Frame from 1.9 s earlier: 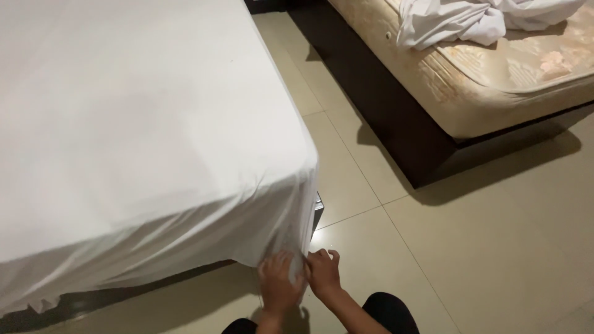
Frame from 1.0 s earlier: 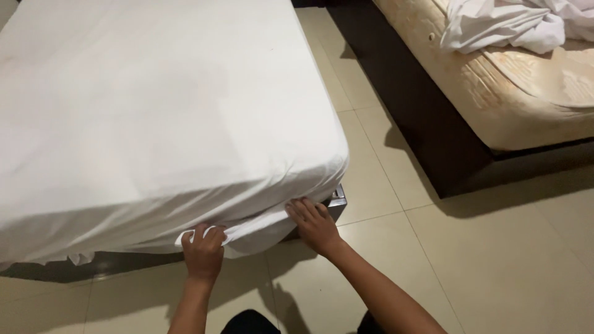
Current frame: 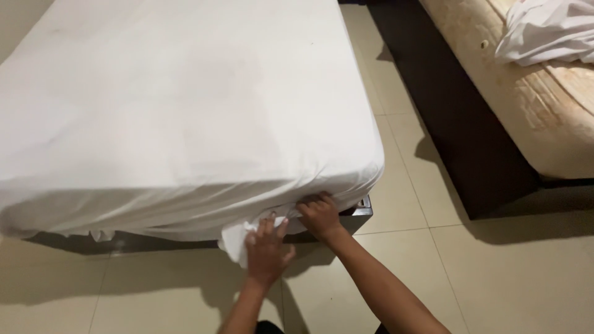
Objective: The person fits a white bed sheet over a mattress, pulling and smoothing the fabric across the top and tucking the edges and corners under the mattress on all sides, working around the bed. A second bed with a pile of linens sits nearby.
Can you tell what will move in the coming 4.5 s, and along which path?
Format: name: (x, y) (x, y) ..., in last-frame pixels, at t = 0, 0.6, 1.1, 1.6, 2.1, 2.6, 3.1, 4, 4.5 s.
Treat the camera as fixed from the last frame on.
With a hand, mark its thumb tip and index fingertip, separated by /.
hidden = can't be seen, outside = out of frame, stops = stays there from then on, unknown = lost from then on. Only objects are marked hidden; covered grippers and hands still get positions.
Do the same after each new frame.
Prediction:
white bed sheet: (200, 121) (197, 117) (198, 114) (194, 124) (195, 132) (198, 127) (207, 137) (188, 118) (188, 118)
left hand: (289, 247)/(283, 221) (266, 221)/(273, 213) (278, 229)/(280, 220) (275, 232)/(279, 218) (278, 233)/(280, 222) (283, 231)/(284, 221) (280, 230)/(286, 217) (235, 224)/(240, 217) (243, 220)/(239, 207)
right hand: (302, 214)/(300, 209) (304, 225)/(300, 212) (306, 212)/(302, 210) (304, 230)/(301, 214) (305, 232)/(303, 217) (310, 235)/(304, 222) (308, 214)/(304, 208) (302, 206)/(299, 203) (282, 220)/(274, 207)

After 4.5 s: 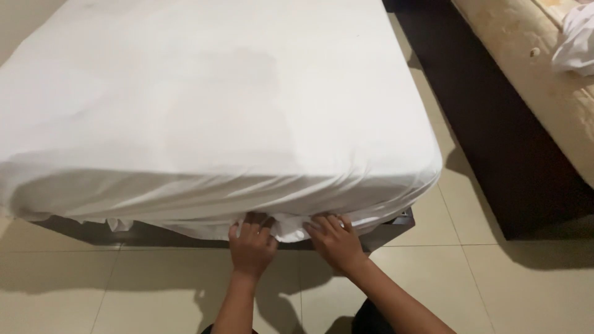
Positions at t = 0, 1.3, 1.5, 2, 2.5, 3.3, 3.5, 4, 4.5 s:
white bed sheet: (227, 121) (226, 130) (224, 128) (220, 134) (218, 124) (218, 124) (223, 120) (220, 124) (230, 122)
left hand: (273, 233)/(270, 219) (261, 239)/(262, 225) (260, 237)/(261, 224) (254, 234)/(260, 223) (277, 235)/(265, 220) (274, 219)/(251, 209) (274, 219)/(256, 211) (278, 233)/(272, 231) (267, 236)/(271, 228)
right hand: (314, 237)/(308, 223) (313, 230)/(307, 220) (313, 233)/(306, 221) (308, 230)/(302, 225) (306, 237)/(301, 216) (309, 212)/(305, 208) (310, 214)/(305, 210) (331, 233)/(320, 221) (346, 236)/(339, 224)

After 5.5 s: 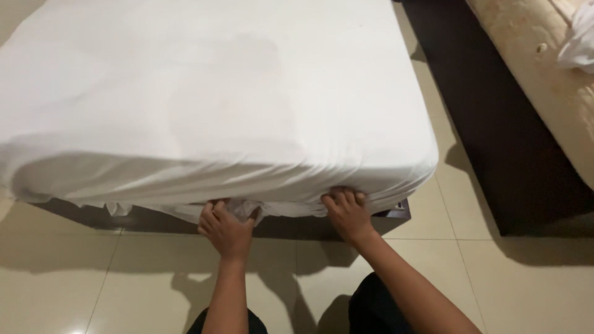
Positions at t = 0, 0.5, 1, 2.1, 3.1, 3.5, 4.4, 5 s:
white bed sheet: (223, 107) (233, 93) (221, 96) (218, 104) (209, 111) (214, 113) (202, 115) (209, 110)
left hand: (256, 211)/(222, 203) (261, 206)/(230, 199) (257, 207)/(233, 200) (262, 205)/(236, 198) (243, 208)/(247, 199) (242, 215)/(239, 206) (246, 212)/(241, 205) (247, 214)/(244, 204)
right hand: (330, 205)/(327, 200) (329, 207)/(326, 199) (322, 209)/(317, 201) (308, 201)/(304, 191) (289, 198)/(282, 191) (286, 195)/(284, 190) (280, 198)/(279, 187) (281, 195)/(277, 185)

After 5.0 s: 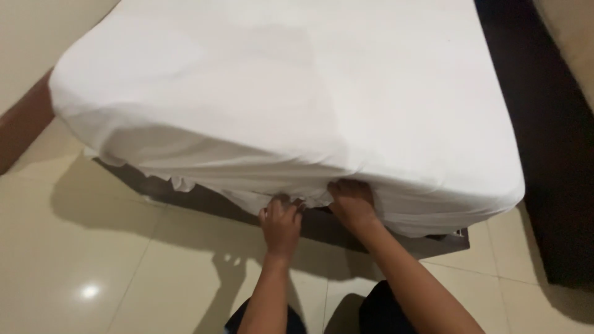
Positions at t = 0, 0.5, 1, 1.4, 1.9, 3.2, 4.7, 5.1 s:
left hand: (297, 212)/(297, 202) (296, 211)/(295, 205) (297, 214)/(296, 209) (295, 211)/(290, 203) (275, 220)/(247, 208) (258, 210)/(257, 214) (264, 220)/(257, 204) (264, 211)/(263, 203)
right hand: (333, 202)/(332, 191) (325, 199)/(326, 192) (319, 201)/(322, 187) (322, 211)/(321, 202) (319, 222)/(306, 195) (314, 232)/(300, 200) stops

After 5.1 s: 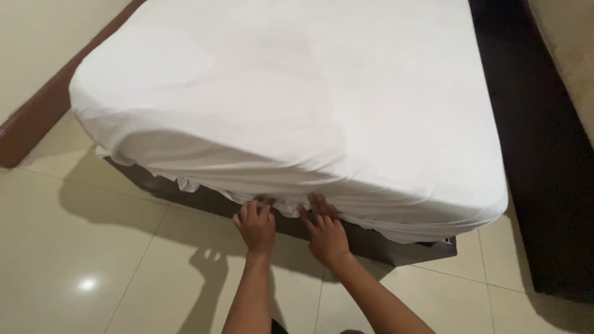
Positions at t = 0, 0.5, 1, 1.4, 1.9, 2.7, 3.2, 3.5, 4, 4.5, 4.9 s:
white bed sheet: (297, 111) (287, 114) (287, 117) (283, 121) (290, 119) (293, 114) (300, 106) (305, 112) (315, 112) (316, 108) (309, 107)
left hand: (267, 212)/(266, 205) (283, 215)/(273, 212) (272, 212)/(271, 209) (276, 201)/(276, 201) (283, 220)/(283, 213) (311, 245)/(313, 221) (345, 267)/(351, 247) (353, 275)/(351, 255) (368, 274)/(383, 250) (377, 270)/(387, 251) (375, 279)/(387, 258)
right hand: (315, 237)/(301, 205) (302, 229)/(296, 203) (302, 231)/(295, 204) (298, 227)/(293, 200) (300, 237)/(298, 218) (324, 254)/(322, 226) (362, 274)/(369, 252) (352, 278)/(367, 257) (412, 269)/(411, 257) (419, 264)/(413, 258) (416, 267)/(409, 260)

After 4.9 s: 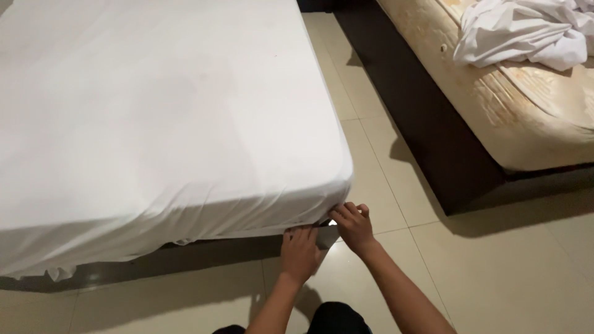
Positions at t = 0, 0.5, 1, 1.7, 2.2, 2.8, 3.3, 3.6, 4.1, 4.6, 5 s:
white bed sheet: (167, 130) (170, 123) (169, 122) (175, 124) (183, 122) (180, 129) (178, 132) (182, 139) (177, 130) (153, 133) (152, 122)
left hand: (315, 246)/(315, 222) (290, 235)/(286, 217) (295, 230)/(294, 221) (300, 240)/(294, 214) (301, 251)/(296, 224) (297, 254)/(288, 228) (282, 252)/(268, 222) (291, 246)/(271, 220) (263, 250)/(242, 219) (280, 267)/(276, 236) (288, 261)/(287, 236)
right hand: (341, 217)/(332, 215) (319, 230)/(312, 220) (315, 227)/(306, 220) (306, 242)/(303, 217) (308, 250)/(308, 223) (309, 252)/(307, 220) (301, 246)/(295, 216) (294, 250)/(296, 215) (277, 258)/(271, 225) (293, 261)/(293, 229) (296, 257)/(294, 229)

